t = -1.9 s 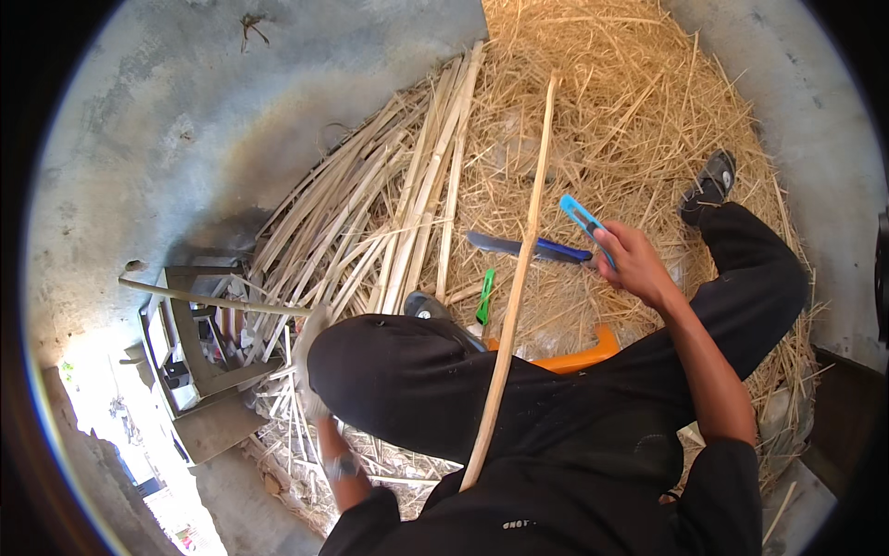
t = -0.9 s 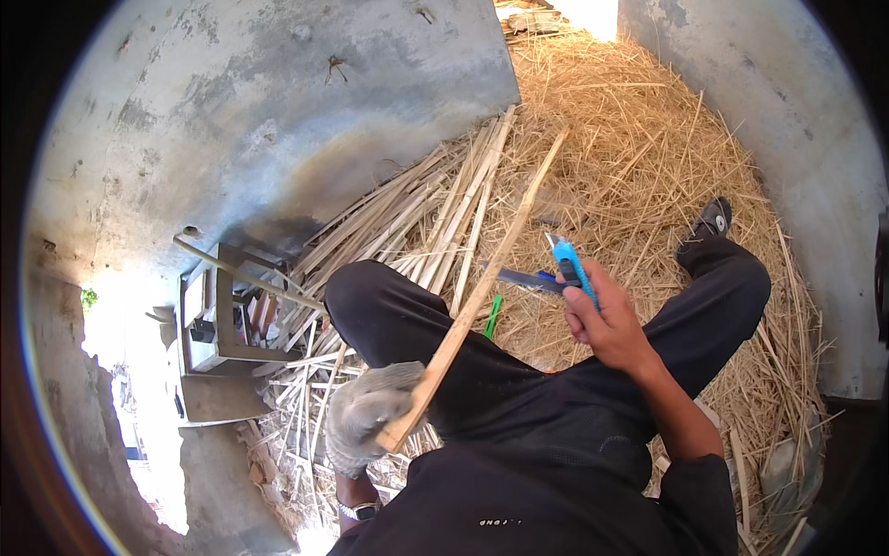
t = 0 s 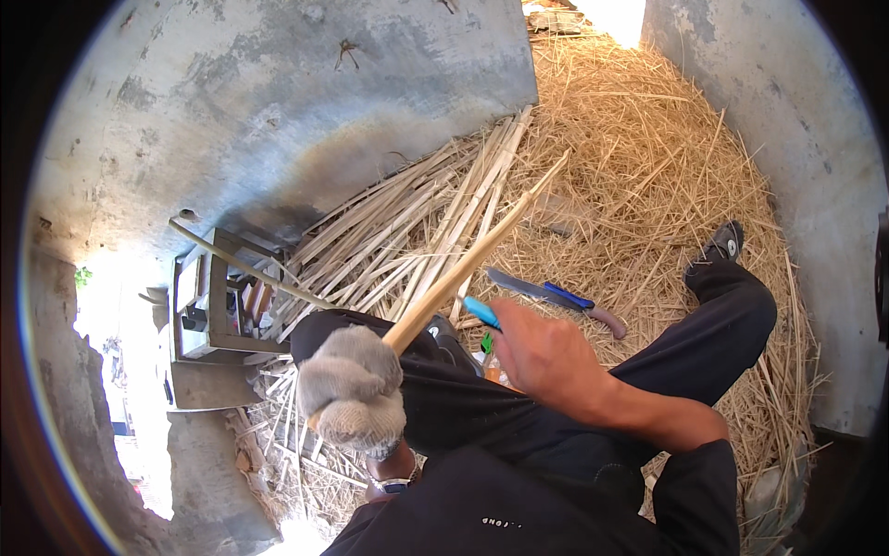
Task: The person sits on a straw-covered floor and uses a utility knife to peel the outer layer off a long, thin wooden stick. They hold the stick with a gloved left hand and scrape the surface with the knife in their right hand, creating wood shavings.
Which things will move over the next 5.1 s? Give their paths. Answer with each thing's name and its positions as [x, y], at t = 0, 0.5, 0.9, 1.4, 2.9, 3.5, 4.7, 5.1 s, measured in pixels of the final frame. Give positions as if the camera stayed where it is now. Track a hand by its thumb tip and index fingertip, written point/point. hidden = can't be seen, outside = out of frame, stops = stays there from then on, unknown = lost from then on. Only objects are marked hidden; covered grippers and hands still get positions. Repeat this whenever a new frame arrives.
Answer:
long peeled wooden stick: [475, 257] [468, 273] [476, 277] [481, 277] [460, 297] [478, 272] [493, 267] [496, 279]
light blue utility knife: [485, 314] [501, 314] [511, 281] [496, 289] [536, 251] [517, 233] [504, 295] [521, 267]
left hand: [346, 442]/[368, 381] [394, 374]/[361, 359] [373, 362]/[372, 365] [350, 380]/[365, 383] [286, 426]/[337, 416] [309, 341]/[351, 359] [345, 379]/[400, 384] [344, 375]/[395, 384]
right hand: [493, 337]/[499, 316] [497, 338]/[501, 305] [515, 318]/[527, 308] [521, 308]/[528, 295] [531, 270]/[541, 263] [517, 253]/[529, 249] [505, 309]/[517, 291] [524, 281]/[538, 275]

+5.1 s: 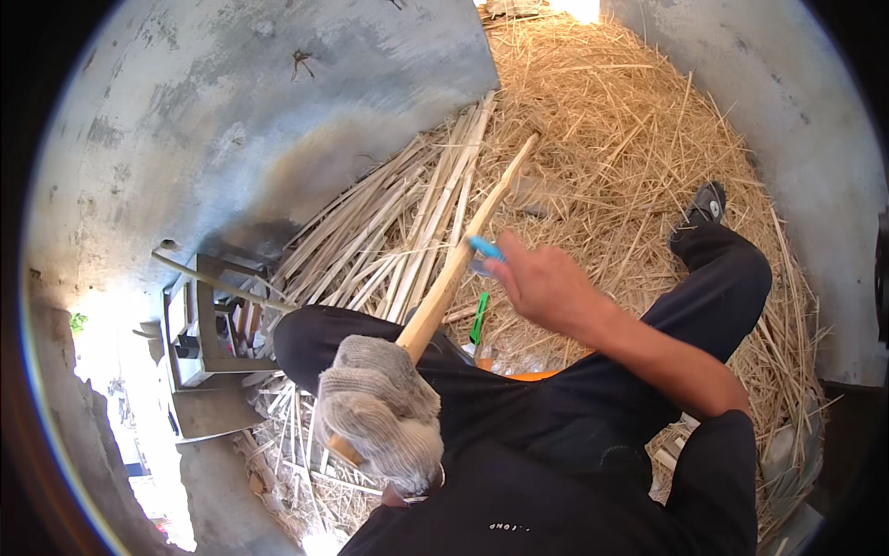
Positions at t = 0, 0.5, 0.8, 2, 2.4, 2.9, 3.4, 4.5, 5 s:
long peeled wooden stick: [456, 264] [421, 263] [427, 269] [444, 248] [431, 250] [437, 273] [451, 267] [447, 264] [456, 264]
light blue utility knife: [488, 250] [465, 251] [472, 264] [496, 200] [526, 171] [466, 306] [488, 259] [458, 332] [458, 326]
left hand: [298, 377]/[355, 382] [289, 370]/[347, 377] [298, 375]/[354, 384] [280, 370]/[336, 380] [261, 401]/[340, 390] [291, 447]/[376, 384] [335, 414]/[393, 395] [351, 428]/[396, 406] [308, 433]/[387, 398]
right hand: [492, 264]/[507, 256] [464, 266]/[483, 266] [475, 270]/[494, 269] [498, 214]/[512, 214] [521, 182]/[532, 191] [464, 331]/[489, 318] [482, 292]/[502, 283] [463, 355]/[475, 336] [457, 346]/[478, 334]

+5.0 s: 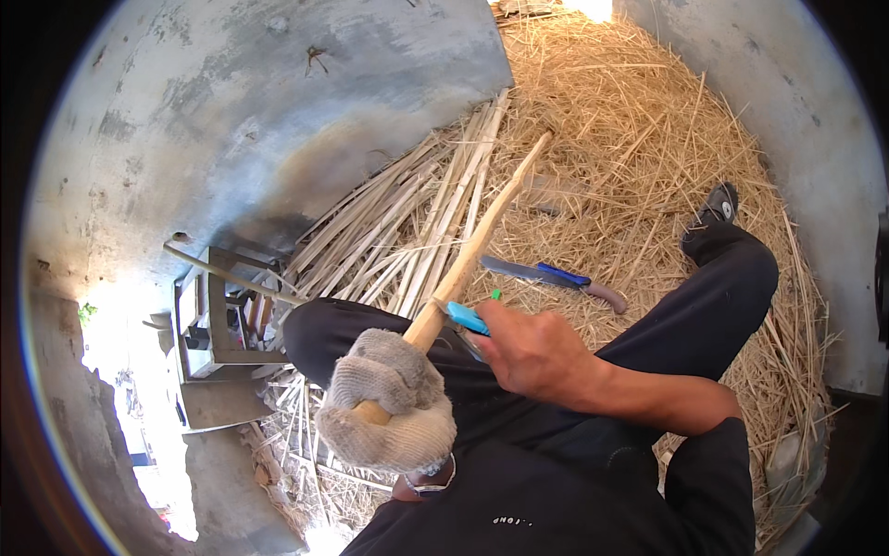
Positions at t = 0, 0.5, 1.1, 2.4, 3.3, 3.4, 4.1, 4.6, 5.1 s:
long peeled wooden stick: [469, 256] [464, 252] [451, 248] [405, 338] [405, 356] [404, 358] [436, 326] [451, 318] [454, 317]
light blue utility knife: [469, 320] [486, 256] [486, 235] [492, 315] [470, 307] [459, 320] [506, 266] [469, 364] [484, 331]
left hand: [317, 419]/[398, 388] [288, 391]/[371, 383] [278, 376]/[353, 385] outside outside/[259, 545] outside/[260, 543] [288, 493]/[332, 465] [295, 486]/[346, 461] [295, 482]/[348, 460]
right hand: [469, 340]/[489, 328] [491, 277]/[508, 273] [487, 253]/[502, 247] [486, 336]/[498, 318] [472, 322]/[490, 314] [465, 337]/[482, 328] [501, 286]/[521, 280] [469, 378]/[492, 364] [480, 359]/[503, 348]

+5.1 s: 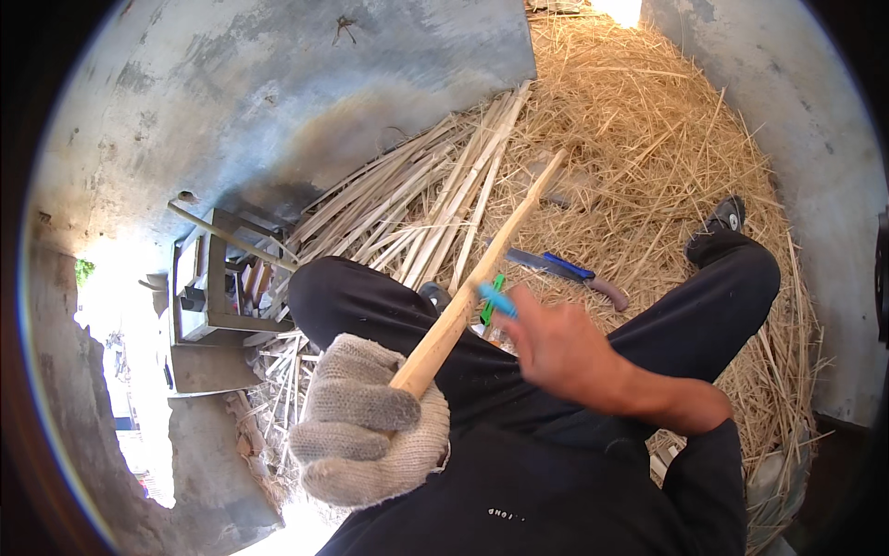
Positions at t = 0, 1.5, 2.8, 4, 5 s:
long peeled wooden stick: [481, 275] [462, 269] [450, 273] [469, 281] [477, 257]
light blue utility knife: [499, 302] [514, 244] [495, 308] [474, 299] [484, 296]
left hand: [293, 440]/[351, 421] [275, 422]/[324, 393] [283, 499]/[344, 441] [320, 478]/[363, 446] [273, 443]/[359, 452]
right hand: [492, 330]/[516, 321] [512, 261]/[530, 255] [487, 326]/[495, 304] [467, 314]/[492, 303] [472, 320]/[496, 314]

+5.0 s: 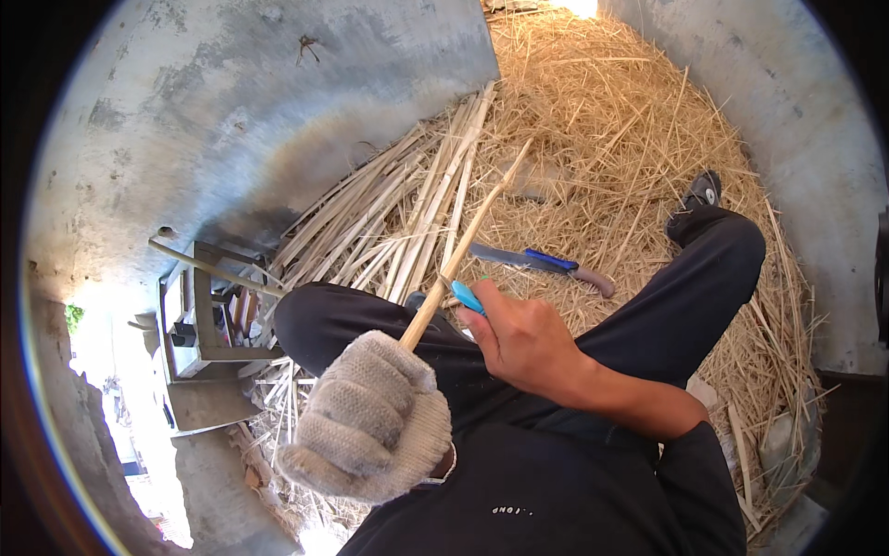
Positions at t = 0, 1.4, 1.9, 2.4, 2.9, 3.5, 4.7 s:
long peeled wooden stick: [454, 260] [453, 238] [443, 243] [440, 246] [441, 248] [447, 243] [444, 241]
light blue utility knife: [468, 299] [492, 234] [467, 234] [497, 236] [468, 246] [485, 207] [467, 237]
left hand: [279, 466]/[364, 466] [285, 435]/[337, 432] [254, 432]/[326, 427] [244, 437]/[333, 440] [308, 452]/[328, 408] [252, 436]/[332, 438] [260, 457]/[334, 409]
right hand: [459, 324]/[482, 315] [486, 251]/[504, 247] [466, 248]/[485, 243] [498, 248]/[516, 248] [472, 253]/[490, 249] [486, 213]/[501, 214] [471, 253]/[487, 252]

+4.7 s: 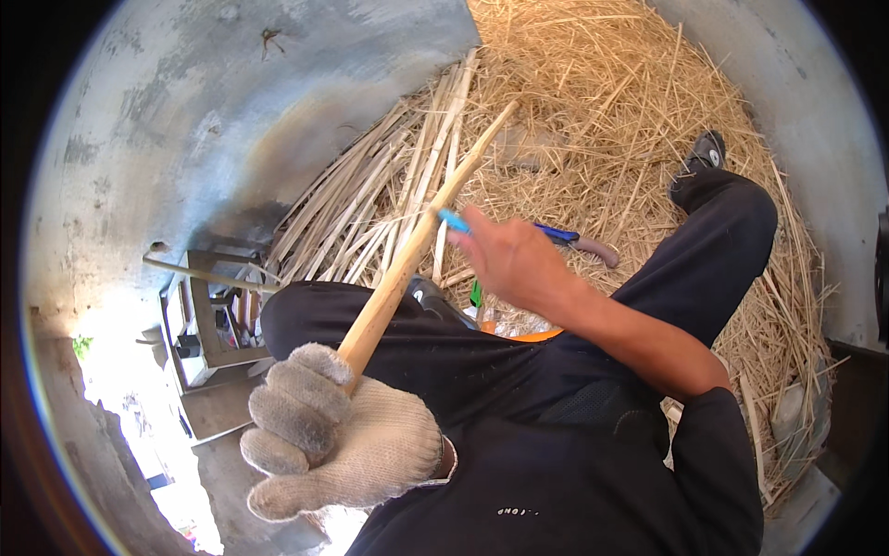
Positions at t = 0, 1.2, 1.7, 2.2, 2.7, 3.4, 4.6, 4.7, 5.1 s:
long peeled wooden stick: [418, 242] [427, 235] [413, 256] [453, 239] [440, 243] [437, 237] [411, 241] [415, 241] [412, 230]
light blue utility knife: [454, 222] [516, 179] [458, 249] [464, 253] [457, 238] [483, 181] [458, 215] [432, 254] [446, 217]
left hand: [250, 493]/[315, 438] [259, 459]/[325, 449] [341, 507]/[368, 462] [351, 519]/[380, 466] [318, 498]/[357, 456] [326, 499]/[356, 462] [250, 435]/[317, 449] [254, 438]/[317, 450] [237, 429]/[301, 435]
right hand: [459, 241]/[477, 237] [509, 186]/[524, 190] [448, 281]/[479, 274] [464, 259]/[491, 254] [459, 240]/[485, 239] [478, 193]/[499, 199] [449, 244]/[470, 240] [438, 261]/[458, 254] [446, 228]/[467, 227]

